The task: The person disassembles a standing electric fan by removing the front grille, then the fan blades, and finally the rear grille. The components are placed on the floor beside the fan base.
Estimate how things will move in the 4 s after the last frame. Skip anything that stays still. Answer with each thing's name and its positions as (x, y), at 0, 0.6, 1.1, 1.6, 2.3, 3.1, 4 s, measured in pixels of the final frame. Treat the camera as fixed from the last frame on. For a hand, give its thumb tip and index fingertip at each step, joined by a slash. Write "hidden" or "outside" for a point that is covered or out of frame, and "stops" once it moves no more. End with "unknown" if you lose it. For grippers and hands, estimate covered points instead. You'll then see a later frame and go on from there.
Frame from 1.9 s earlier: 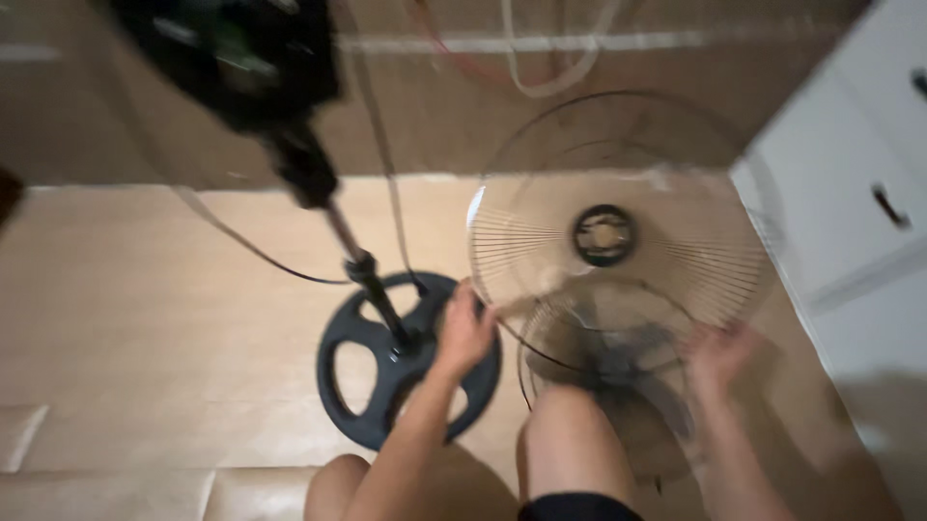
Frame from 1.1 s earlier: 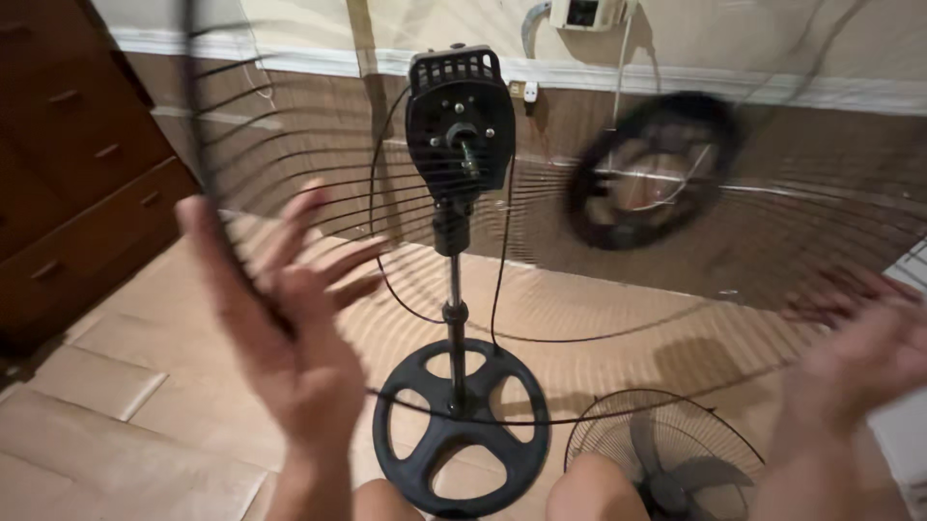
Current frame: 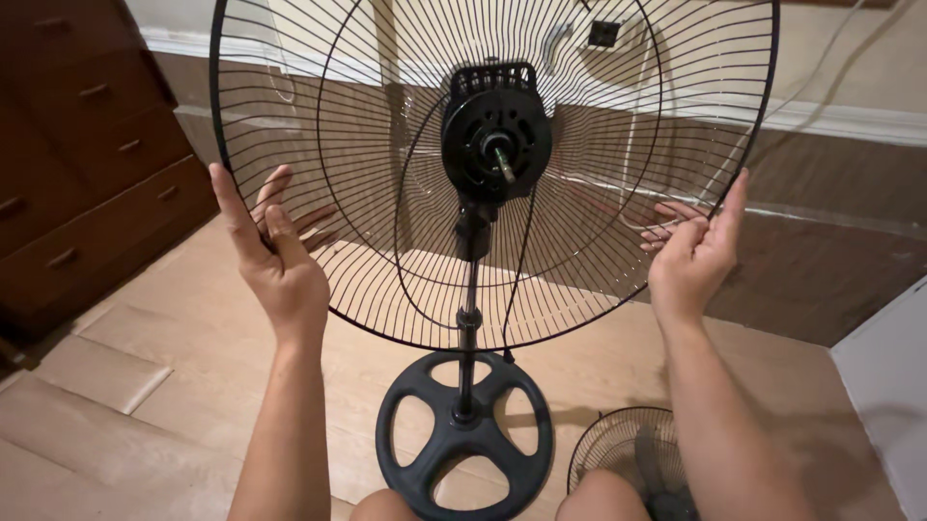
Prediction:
left hand: (274, 210)/(213, 180) (275, 213)/(211, 186) (316, 221)/(216, 190) (297, 229)/(188, 205) (302, 228)/(226, 222) (296, 206)/(193, 184) (299, 224)/(197, 206)
right hand: (695, 220)/(745, 177) (699, 213)/(748, 171) (697, 219)/(745, 181) (712, 270)/(741, 242) (681, 239)/(734, 200) (671, 244)/(726, 201) (687, 240)/(745, 200)

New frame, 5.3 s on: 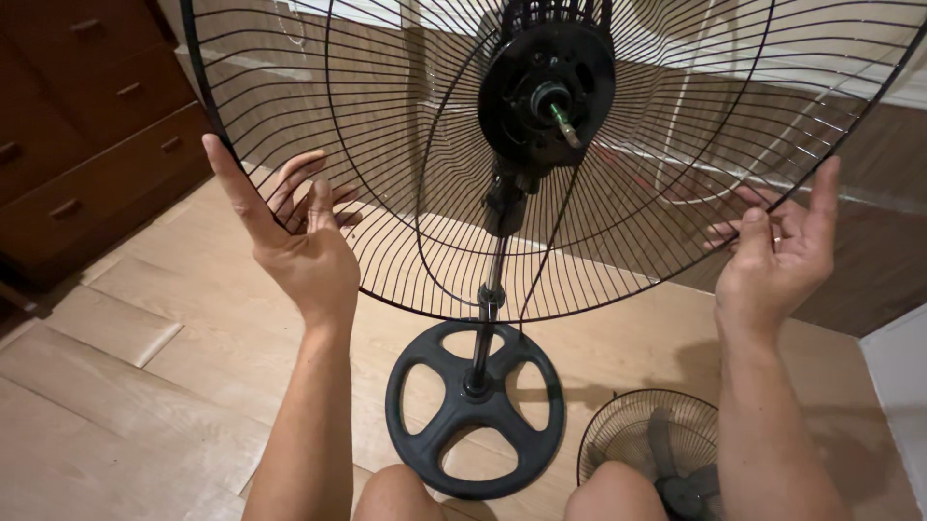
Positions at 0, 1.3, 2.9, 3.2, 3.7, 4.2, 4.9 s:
black wire rear fan grille: (546, 94) (537, 89) (536, 255) (533, 93) (517, 67) stops
black plastic locking nut: hidden hidden hidden (630, 502) (623, 161) (543, 119) (522, 87)
left hand: (321, 188)/(207, 161) (325, 178)/(220, 144) (405, 238)/(346, 204) (329, 173)/(231, 135) (318, 157)/(215, 113) stops
right hand: (754, 215)/(828, 175) (527, 149)/(558, 72) outside (609, 431)/(620, 415) (595, 191)/(688, 114) (519, 154)/(613, 48) (497, 109)/(539, 41)

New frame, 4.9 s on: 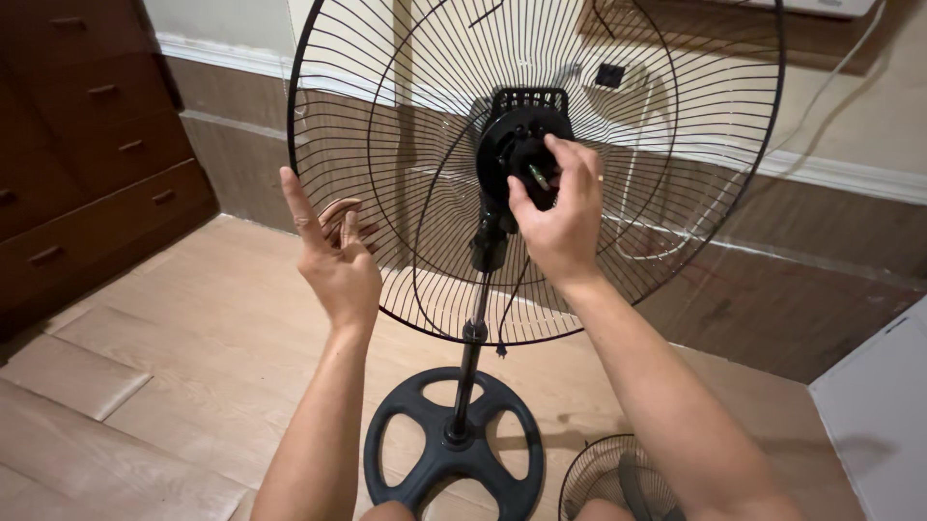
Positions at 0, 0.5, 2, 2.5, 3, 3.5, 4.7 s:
right hand: (512, 184)/(550, 138) (518, 188)/(533, 141) (509, 202)/(540, 130) (504, 201)/(540, 132) (500, 198)/(550, 137) (500, 193)/(549, 136) (504, 194)/(528, 132)

